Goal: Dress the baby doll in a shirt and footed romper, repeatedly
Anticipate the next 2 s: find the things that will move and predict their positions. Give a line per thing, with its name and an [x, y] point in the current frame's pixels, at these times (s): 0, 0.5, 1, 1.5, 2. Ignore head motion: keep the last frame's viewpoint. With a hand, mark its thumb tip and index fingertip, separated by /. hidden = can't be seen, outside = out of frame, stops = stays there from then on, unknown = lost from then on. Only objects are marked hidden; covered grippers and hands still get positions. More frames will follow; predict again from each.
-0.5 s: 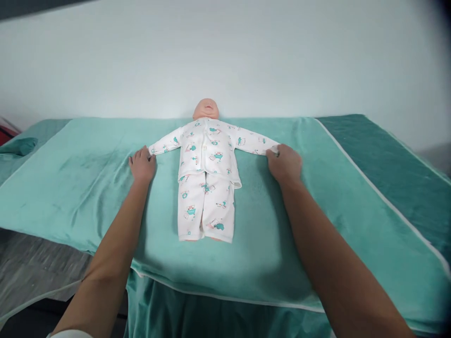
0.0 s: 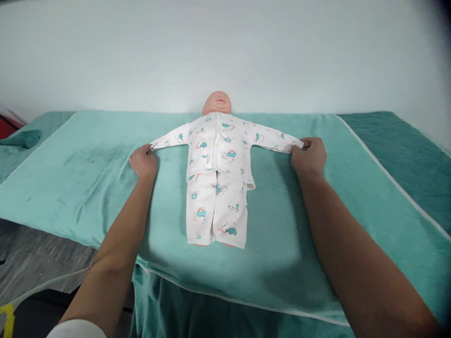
left hand: [148, 152]/[151, 145] [155, 160]/[158, 147] [191, 233]/[197, 217] [208, 237]/[212, 223] [205, 240]/[202, 227]
right hand: [295, 149]/[298, 142] [274, 159]/[278, 146] [242, 238]/[243, 224] [225, 242]/[236, 248] [248, 255]/[253, 256]

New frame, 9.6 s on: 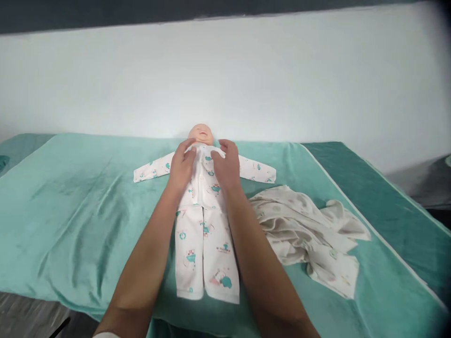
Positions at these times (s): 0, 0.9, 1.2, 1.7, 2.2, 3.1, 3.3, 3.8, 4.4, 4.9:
left hand: [195, 151]/[198, 143] [202, 156]/[207, 148] [202, 156]/[204, 148] [202, 156]/[205, 146] [201, 156]/[204, 146] [201, 156]/[208, 148] [196, 159]/[200, 154] [198, 165]/[199, 158] stops
right hand: [214, 156]/[217, 145] [206, 157]/[200, 148] [206, 156]/[203, 149] [206, 157]/[202, 149] [207, 156]/[203, 152] [207, 156]/[203, 145] [215, 156]/[207, 154] [214, 166]/[204, 167] [201, 163]/[202, 167] [202, 164]/[200, 166]

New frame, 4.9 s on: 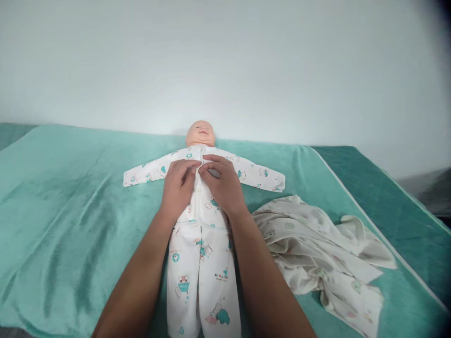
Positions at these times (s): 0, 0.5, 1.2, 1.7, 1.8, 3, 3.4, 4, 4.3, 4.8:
white baby shirt with teal print: [201, 186] [199, 186] [205, 186] [201, 188] [201, 188] [240, 181] [232, 194] [236, 195] [238, 193] [251, 172]
left hand: [193, 170]/[201, 165] [195, 172]/[199, 163] [205, 177]/[205, 183] [200, 189]/[204, 192] [200, 189]/[203, 191] [146, 169]/[138, 165] [172, 167]/[178, 155] [161, 166]/[168, 148] [160, 165]/[164, 153] [162, 166]/[172, 155]
right hand: [201, 170]/[200, 173] [205, 171]/[196, 164] [217, 162]/[217, 162] [211, 168]/[209, 166] [206, 171]/[202, 169] [267, 159]/[265, 154] [232, 164]/[226, 154] [230, 159]/[221, 152] [243, 161]/[232, 156] [225, 157]/[214, 148]

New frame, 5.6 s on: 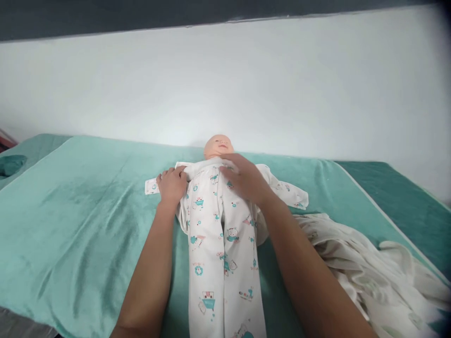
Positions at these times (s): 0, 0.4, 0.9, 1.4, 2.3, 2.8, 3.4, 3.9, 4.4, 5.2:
baby doll: [218, 147] [219, 149] [226, 150] [242, 145] [227, 149] [227, 149] [222, 151] [210, 154] [199, 147] [203, 150]
white baby shirt with teal print: [269, 184] [183, 201] [184, 204] [193, 203] [186, 200] [265, 216] [264, 210] [261, 208] [259, 205] [270, 209]
left hand: [181, 173]/[186, 167] [184, 177]/[186, 166] [180, 179]/[185, 172] [176, 180]/[176, 175] [175, 178]/[174, 169] [206, 178]/[217, 163] [256, 184]/[254, 182] [253, 182]/[253, 183] [243, 162]/[249, 162] [229, 167]/[230, 163]
right hand: [222, 167]/[219, 157] [191, 179]/[188, 174] [189, 180]/[186, 176] [201, 165]/[203, 164] [255, 177]/[247, 168] [263, 179]/[262, 169] [263, 178]/[263, 172] [270, 180]/[265, 174] [279, 180]/[271, 173] [273, 183]/[265, 170]

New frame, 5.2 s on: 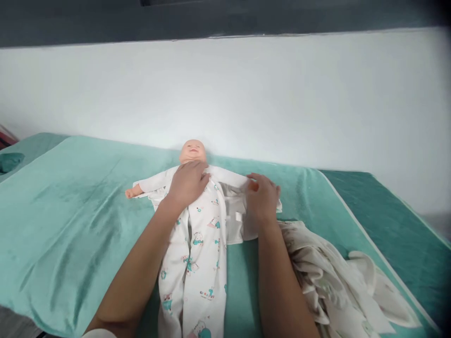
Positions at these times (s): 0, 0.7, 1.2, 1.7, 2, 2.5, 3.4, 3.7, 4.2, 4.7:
baby doll: [193, 154] [201, 163] stops
white baby pants with teal print: [195, 255] [189, 254] [184, 281] [186, 284] [189, 285] [187, 297] [183, 309] [178, 313] [183, 321] outside
left hand: [207, 173]/[210, 169] [210, 181]/[203, 183] [184, 193]/[174, 206] [176, 227]/[168, 221] [168, 218]/[164, 221] [176, 239]/[165, 237] [166, 263]/[160, 260] [164, 263]/[160, 249] outside/[167, 269] outside/[164, 310]
right hand: [251, 190]/[246, 177] [198, 198]/[204, 178] [213, 204]/[224, 211] [206, 240]/[217, 228] [216, 229]/[222, 233] [199, 257]/[222, 257] [195, 291]/[213, 290] [195, 283]/[209, 277] outside/[207, 283] outside/[206, 330]

